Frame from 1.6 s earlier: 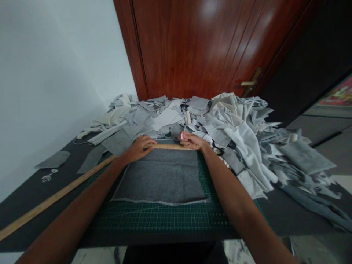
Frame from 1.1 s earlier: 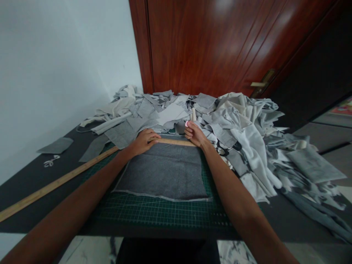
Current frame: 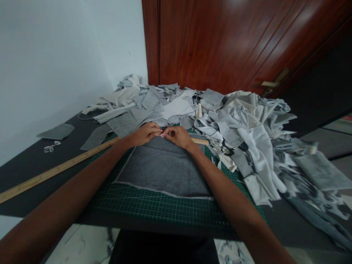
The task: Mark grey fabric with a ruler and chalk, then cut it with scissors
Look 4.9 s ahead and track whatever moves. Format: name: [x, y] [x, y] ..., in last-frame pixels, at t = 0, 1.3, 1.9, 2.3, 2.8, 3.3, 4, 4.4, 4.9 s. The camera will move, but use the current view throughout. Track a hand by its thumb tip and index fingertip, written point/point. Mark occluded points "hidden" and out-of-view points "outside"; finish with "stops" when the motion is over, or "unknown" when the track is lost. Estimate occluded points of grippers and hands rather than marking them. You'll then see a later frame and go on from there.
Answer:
pink tailor's chalk: [162, 136] [181, 136] [158, 135] [157, 135] [171, 137] [168, 136] [169, 136] [166, 136] [151, 133]
left hand: [160, 134]/[164, 134] [160, 134]/[164, 134] [156, 134]/[160, 130] [156, 134]/[160, 129] [154, 134]/[161, 129] [152, 134]/[158, 132] [148, 132]/[154, 129] [148, 132]/[152, 132] [146, 131]/[150, 132]
right hand: [162, 136]/[163, 136] [181, 139]/[184, 139] [157, 135]/[160, 137] [157, 136]/[158, 136] [173, 139]/[174, 139] [167, 139]/[171, 139] [167, 139]/[171, 140] [164, 137]/[167, 139] [149, 134]/[151, 135]

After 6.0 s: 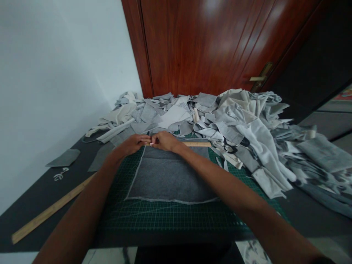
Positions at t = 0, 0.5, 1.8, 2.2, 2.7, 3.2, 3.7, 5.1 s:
short wooden ruler: [185, 144] [185, 144] [185, 144] [185, 144] [185, 144] [185, 144] [185, 144] [176, 150]
pink tailor's chalk: [151, 144] [144, 144] [187, 123] stops
dark grey fabric rectangle: [172, 172] [172, 172] [172, 172] [172, 172] [176, 169] [176, 182] [186, 209] [180, 185]
black tailor's scissors: hidden hidden hidden [227, 145] [227, 145] [225, 144] [234, 143] [306, 131]
left hand: [149, 143]/[153, 144] [147, 142]/[148, 144] [156, 142]/[158, 139] [152, 140]/[154, 135] [194, 193]/[200, 178] [196, 210]/[200, 211] [210, 195]/[214, 191] [186, 146]/[186, 144]
right hand: [152, 145]/[153, 146] [144, 144]/[145, 144] [208, 127]/[205, 119] [232, 148]/[230, 144] [233, 147]/[235, 146] [232, 144]/[237, 142] [238, 145]/[240, 138] [280, 154]/[285, 148]

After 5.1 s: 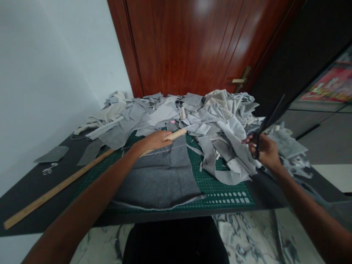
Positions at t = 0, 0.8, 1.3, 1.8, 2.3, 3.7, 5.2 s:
short wooden ruler: [158, 144] [150, 147] [154, 141] [154, 138] [158, 140] stops
black tailor's scissors: [264, 126] [201, 140] [208, 134] [205, 141] [202, 148] stops
left hand: [171, 141]/[171, 141] [179, 146]/[172, 144] [181, 141]/[178, 142] [179, 139]/[178, 137] [184, 143]/[183, 143] stops
right hand: [245, 146]/[250, 141] [209, 150]/[208, 142] [215, 147]/[215, 140] unknown

